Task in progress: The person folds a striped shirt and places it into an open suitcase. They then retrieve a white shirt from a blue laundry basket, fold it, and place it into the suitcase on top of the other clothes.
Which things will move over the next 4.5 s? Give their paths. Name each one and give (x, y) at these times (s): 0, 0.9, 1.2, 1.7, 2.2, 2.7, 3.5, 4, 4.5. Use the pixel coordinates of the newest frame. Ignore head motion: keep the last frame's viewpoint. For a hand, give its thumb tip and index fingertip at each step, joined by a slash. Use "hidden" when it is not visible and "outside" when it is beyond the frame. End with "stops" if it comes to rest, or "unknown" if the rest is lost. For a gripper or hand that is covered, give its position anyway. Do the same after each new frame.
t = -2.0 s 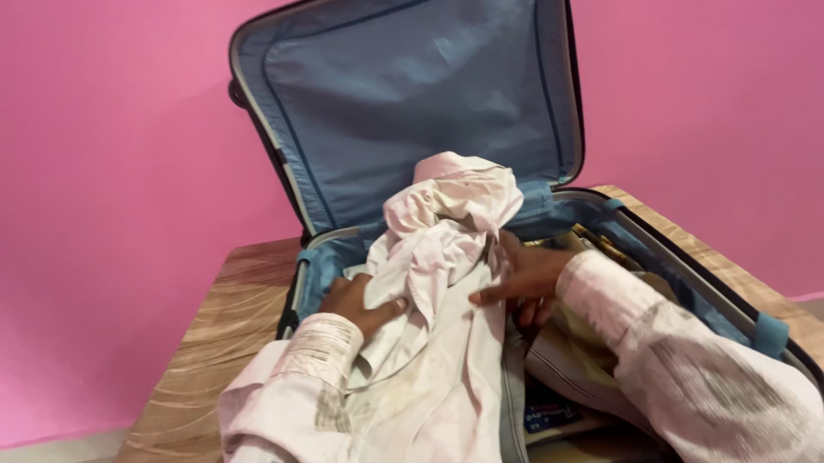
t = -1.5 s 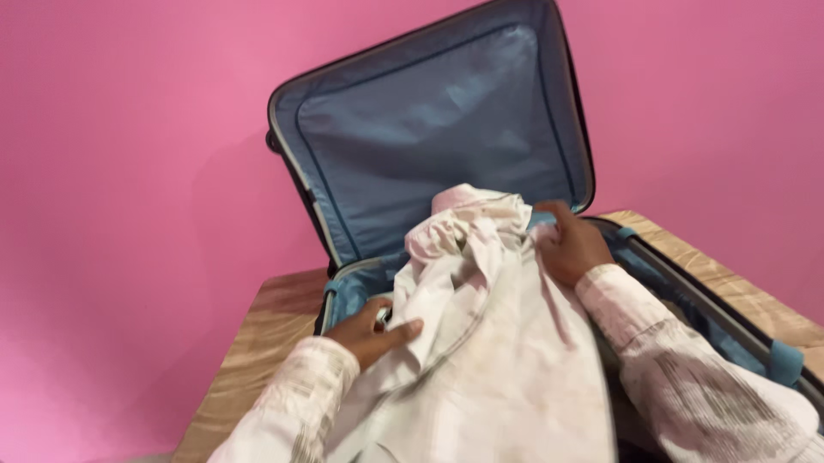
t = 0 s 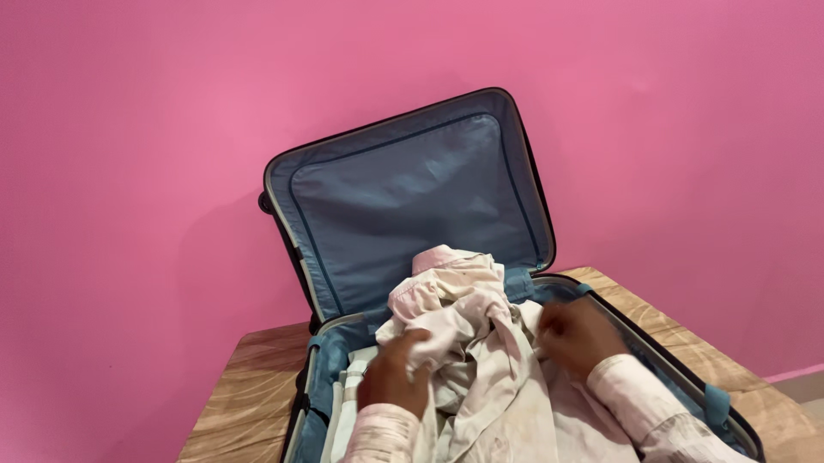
white collared shirt: (483, 367) (506, 372) (513, 377) (490, 374) (489, 366) (502, 370) (489, 360) (487, 353) (487, 350)
left hand: (434, 370)/(427, 336) (445, 379)/(435, 360) (450, 364)/(440, 361) (437, 381)/(414, 324) (447, 380)/(427, 323) (463, 424)/(461, 384) (437, 369)/(425, 364) (422, 360)/(409, 350) (367, 352)/(342, 349)
right hand: (540, 334)/(541, 331) (579, 288)/(585, 292) (579, 294)/(596, 282) (531, 340)/(513, 332) (504, 374)/(498, 363) (533, 325)/(534, 298) (535, 317)/(546, 295) (535, 332)/(540, 318) (588, 293)/(589, 282)

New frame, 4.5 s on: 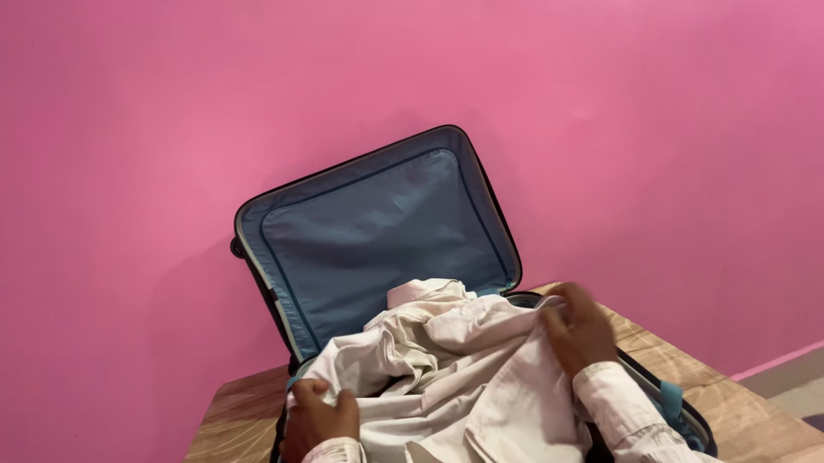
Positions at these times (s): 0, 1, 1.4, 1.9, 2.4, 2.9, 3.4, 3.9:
white collared shirt: (463, 376) (460, 378) (461, 366) (461, 372) (464, 377) (464, 380) (459, 387) (459, 400)
left hand: (347, 390)/(322, 390) (429, 410)/(425, 390) (363, 382)/(335, 362) (346, 383)/(333, 373) (357, 390)/(355, 384) (382, 400)/(384, 381) (353, 372)/(340, 362) (372, 387)/(364, 381)
right hand: (550, 310)/(550, 300) (505, 360)/(496, 334) (549, 316)/(567, 289) (527, 324)/(537, 286) (515, 358)/(522, 357) (507, 354)/(496, 328) (535, 304)/(548, 309) (507, 351)/(505, 350)

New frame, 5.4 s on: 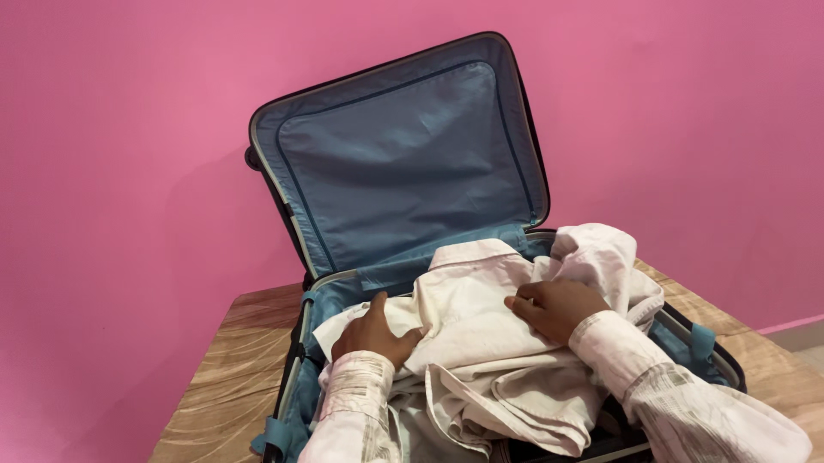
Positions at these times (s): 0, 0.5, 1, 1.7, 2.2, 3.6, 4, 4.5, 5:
left hand: (421, 333)/(380, 297) (364, 290)/(356, 288) (442, 340)/(424, 348) (388, 293)/(392, 296) (363, 289)/(371, 311) (375, 310)/(386, 307) stops
right hand: (506, 301)/(518, 302) (526, 288)/(537, 258) (530, 292)/(533, 261) (518, 284)/(535, 276) (506, 307)/(513, 290) (523, 284)/(520, 282) (511, 300)/(507, 291) (516, 291)/(517, 290) (516, 296)/(509, 286)

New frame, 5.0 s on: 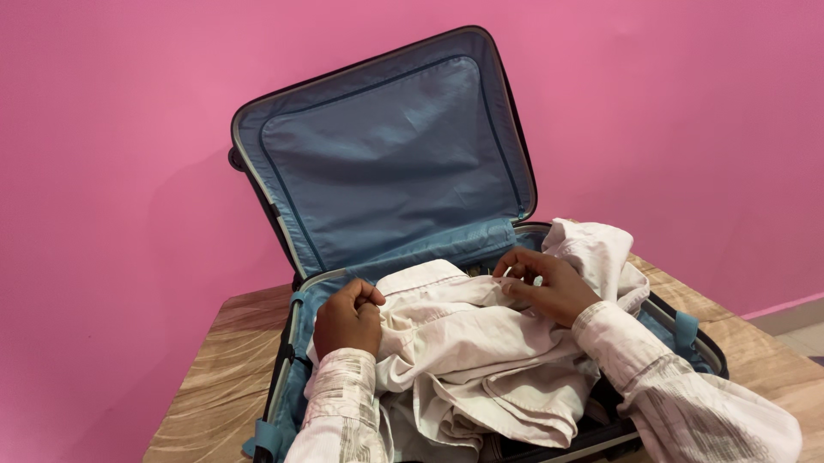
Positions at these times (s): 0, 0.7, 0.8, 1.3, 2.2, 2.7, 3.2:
left hand: (366, 306)/(379, 303) (366, 308)/(379, 304) (365, 308)/(380, 304) (365, 308)/(378, 303) (365, 309)/(379, 304) (364, 310)/(379, 305) (395, 318)/(375, 302)

